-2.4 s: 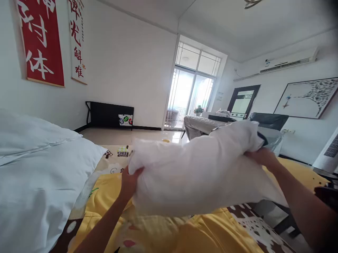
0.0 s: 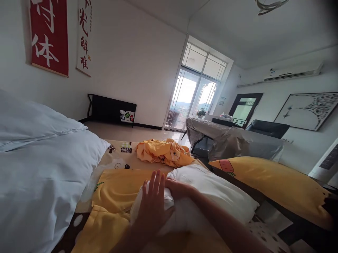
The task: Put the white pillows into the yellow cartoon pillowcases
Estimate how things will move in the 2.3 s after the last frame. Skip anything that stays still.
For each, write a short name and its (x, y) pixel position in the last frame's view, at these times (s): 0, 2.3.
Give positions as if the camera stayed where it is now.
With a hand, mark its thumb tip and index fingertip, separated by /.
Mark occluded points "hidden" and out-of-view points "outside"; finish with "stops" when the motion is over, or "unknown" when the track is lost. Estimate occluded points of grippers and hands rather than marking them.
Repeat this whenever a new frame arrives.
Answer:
yellow cartoon pillowcase: (127, 221) (137, 230)
left hand: (172, 208)/(162, 175) (139, 194)/(143, 191)

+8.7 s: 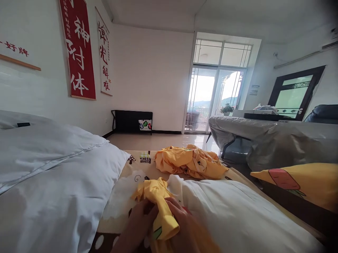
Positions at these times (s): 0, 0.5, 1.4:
yellow cartoon pillowcase: (166, 225) (165, 230) (172, 240)
left hand: (164, 202)/(162, 206) (154, 202)/(163, 197) unknown
right hand: (161, 211)/(158, 213) (166, 204)/(163, 196) (175, 205)/(169, 203)

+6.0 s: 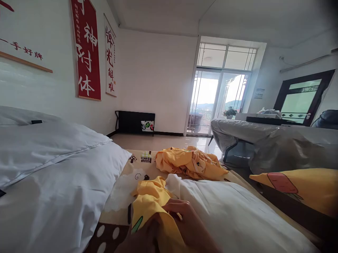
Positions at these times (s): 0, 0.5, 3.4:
right hand: (163, 213)/(157, 214) (168, 208)/(168, 222) (167, 226)/(163, 220)

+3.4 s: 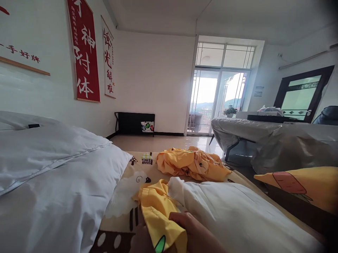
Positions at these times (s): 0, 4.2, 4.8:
yellow cartoon pillowcase: (164, 221) outside outside
right hand: (171, 234)/(167, 226) (155, 198)/(160, 200) (144, 195)/(152, 203)

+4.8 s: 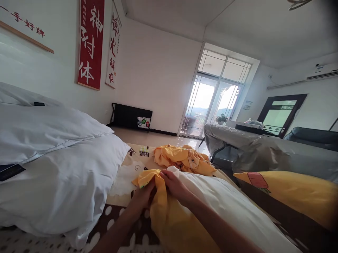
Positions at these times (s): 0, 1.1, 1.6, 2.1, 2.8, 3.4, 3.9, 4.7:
yellow cartoon pillowcase: (174, 218) (173, 217) (182, 205) (177, 203) (169, 215) (165, 213) (165, 213) (168, 206)
left hand: (157, 176)/(158, 179) (124, 166)/(126, 162) (117, 168)/(118, 163) (122, 167)/(124, 161) (143, 168)/(144, 171) (150, 174)/(144, 183) (143, 171)/(145, 171) (128, 168)/(128, 166)
right hand: (156, 174)/(161, 181) (190, 220)/(197, 229) (199, 183)/(200, 188) (172, 169)/(172, 172) (145, 175)/(145, 178) (147, 170)/(149, 170) (143, 173)/(143, 173) (145, 223)/(144, 222)

